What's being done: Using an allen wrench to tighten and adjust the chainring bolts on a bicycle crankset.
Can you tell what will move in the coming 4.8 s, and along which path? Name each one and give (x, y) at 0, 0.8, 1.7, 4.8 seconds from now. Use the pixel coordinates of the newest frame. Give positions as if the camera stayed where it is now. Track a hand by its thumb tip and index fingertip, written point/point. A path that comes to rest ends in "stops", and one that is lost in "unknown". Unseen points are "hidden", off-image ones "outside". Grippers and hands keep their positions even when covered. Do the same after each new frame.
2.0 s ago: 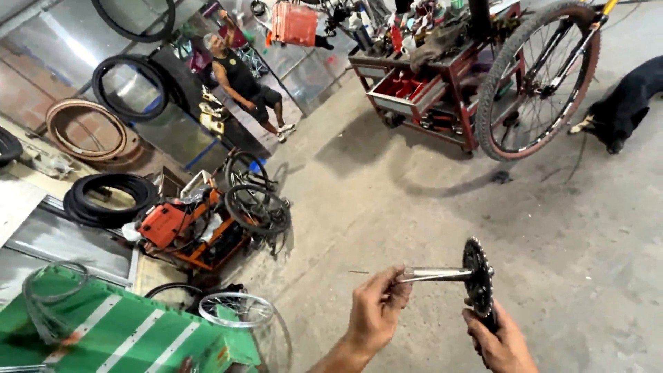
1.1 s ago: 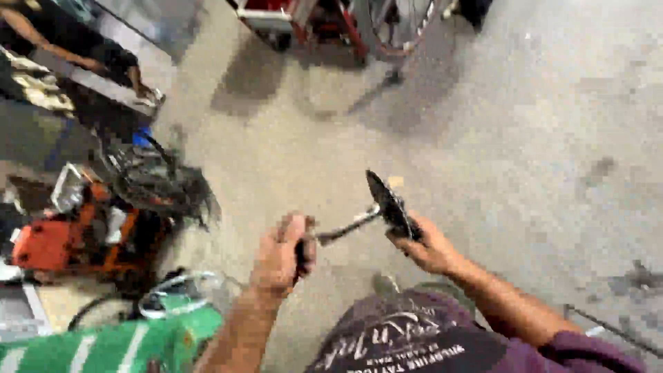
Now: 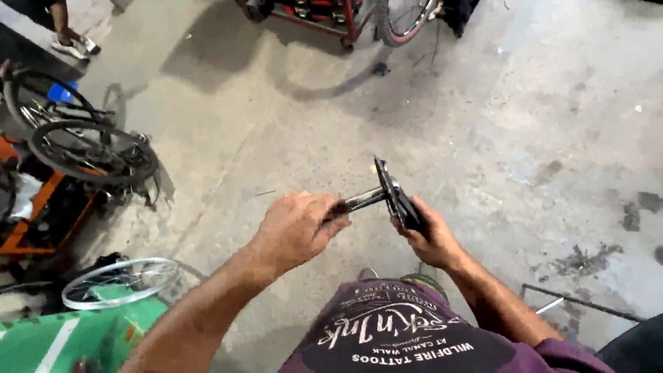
black crankset with chainring and silver spindle: (391, 193) (439, 240) outside hidden
allen wrench with dark handle: (329, 216) (425, 246) (573, 344) hidden
left hand: (346, 222)/(340, 209) (438, 255)/(449, 243) (643, 318)/(650, 307) unknown
right hand: (400, 224)/(394, 212) (440, 283)/(441, 280) outside unknown

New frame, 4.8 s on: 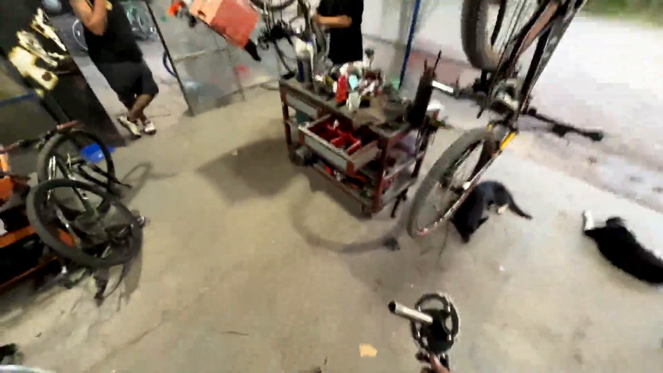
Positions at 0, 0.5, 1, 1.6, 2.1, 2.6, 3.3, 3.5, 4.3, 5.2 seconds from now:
black crankset with chainring and silver spindle: hidden (442, 230) (371, 175) (346, 128) (340, 110) (318, 105) (328, 108) (333, 107) (335, 103) (331, 109)
allen wrench with dark handle: hidden (378, 250) (335, 174) (317, 125) (315, 125) (303, 125) (306, 112) (308, 100) (311, 88) (307, 100)

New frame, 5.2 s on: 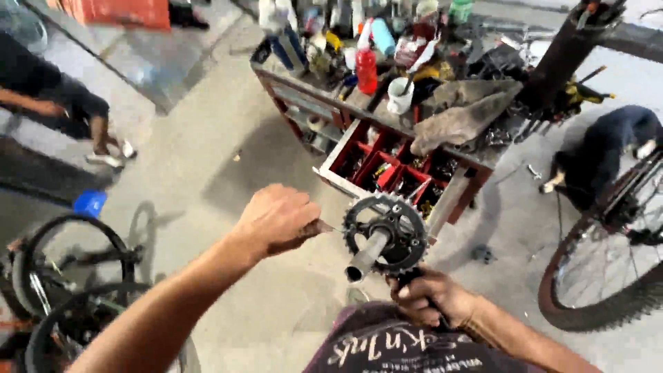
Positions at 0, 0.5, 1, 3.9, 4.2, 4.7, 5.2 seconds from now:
black crankset with chainring and silver spindle: (383, 234) (387, 249) (396, 241) outside outside outside outside
allen wrench with dark handle: (325, 229) (329, 239) (320, 238) hidden (442, 357) outside outside
left hand: (332, 232)/(303, 223) (338, 243)/(309, 240) (316, 245)/(312, 271) unknown
right hand: (403, 295)/(396, 291) (403, 314)/(404, 314) (399, 303)/(391, 297) outside outside outside outside

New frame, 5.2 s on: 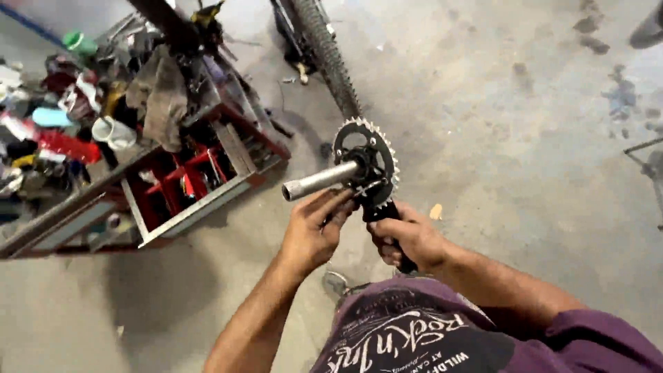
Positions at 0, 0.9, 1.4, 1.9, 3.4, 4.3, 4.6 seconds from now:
black crankset with chainring and silver spindle: (363, 166) (300, 157) (322, 161) (325, 188) (207, 281) (298, 317) (291, 282)
allen wrench with dark handle: (339, 207) (330, 221) (326, 227) (252, 245) (127, 302) (211, 353) (237, 369)
left hand: (352, 203)/(355, 195) (300, 180)/(320, 197) (322, 218)/(329, 242) (256, 250)/(255, 240) (118, 314)/(112, 310) (288, 346)/(280, 361) outside
right hand: (370, 228)/(380, 232) (321, 197)/(320, 187) (350, 175)/(350, 157) (348, 234)/(356, 240) (248, 308)/(265, 303) (348, 314)/(348, 312) (335, 298)/(344, 298)

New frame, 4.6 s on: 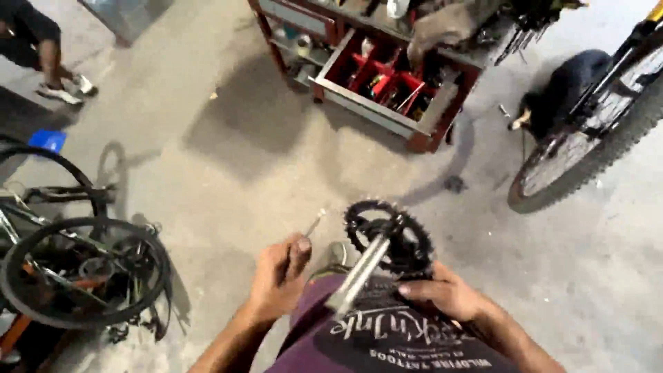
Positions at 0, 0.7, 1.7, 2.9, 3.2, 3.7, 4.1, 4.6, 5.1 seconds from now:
black crankset with chainring and silver spindle: (386, 238) (414, 196) (318, 170) (380, 173) (417, 160) (491, 156) (507, 165) (489, 158) (459, 118)
allen wrench with dark handle: (308, 232) (304, 187) (274, 107) (344, 117) (377, 149) (409, 182) (412, 186) (456, 205) (366, 122)
left hand: (305, 241)/(301, 261) (319, 186)/(327, 180) (272, 76)/(270, 87) (331, 107)/(336, 104) (366, 153)/(377, 146) (408, 196)/(407, 182) (414, 191)/(418, 179) (460, 203)/(460, 206) (375, 133)/(382, 124)
right hand: (399, 287)/(399, 294) (399, 255)/(387, 249) (321, 221)/(317, 221) (382, 223)/(384, 225) (405, 214)/(415, 231) (456, 217)/(449, 209) (478, 224)/(467, 215) (458, 207)/(465, 191) (435, 179)/(430, 177)

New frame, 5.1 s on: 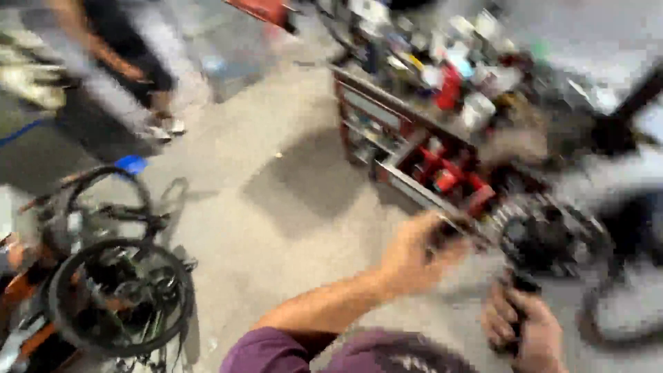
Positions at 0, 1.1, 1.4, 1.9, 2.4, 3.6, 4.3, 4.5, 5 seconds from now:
black crankset with chainring and silver spindle: (544, 238) (480, 227) (503, 243) (578, 319) outside hidden hidden hidden hidden
allen wrench with dark handle: (459, 229) (399, 211) (427, 237) (502, 275) outside hidden hidden hidden hidden
left hand: (468, 241)/(476, 234) (419, 211)/(426, 200) (443, 251)/(453, 233) (514, 249)/(518, 268) outside unknown
right hand: (513, 295)/(506, 291) (436, 273)/(432, 255) (456, 291)/(458, 281) (518, 361)/(523, 359) outside unknown

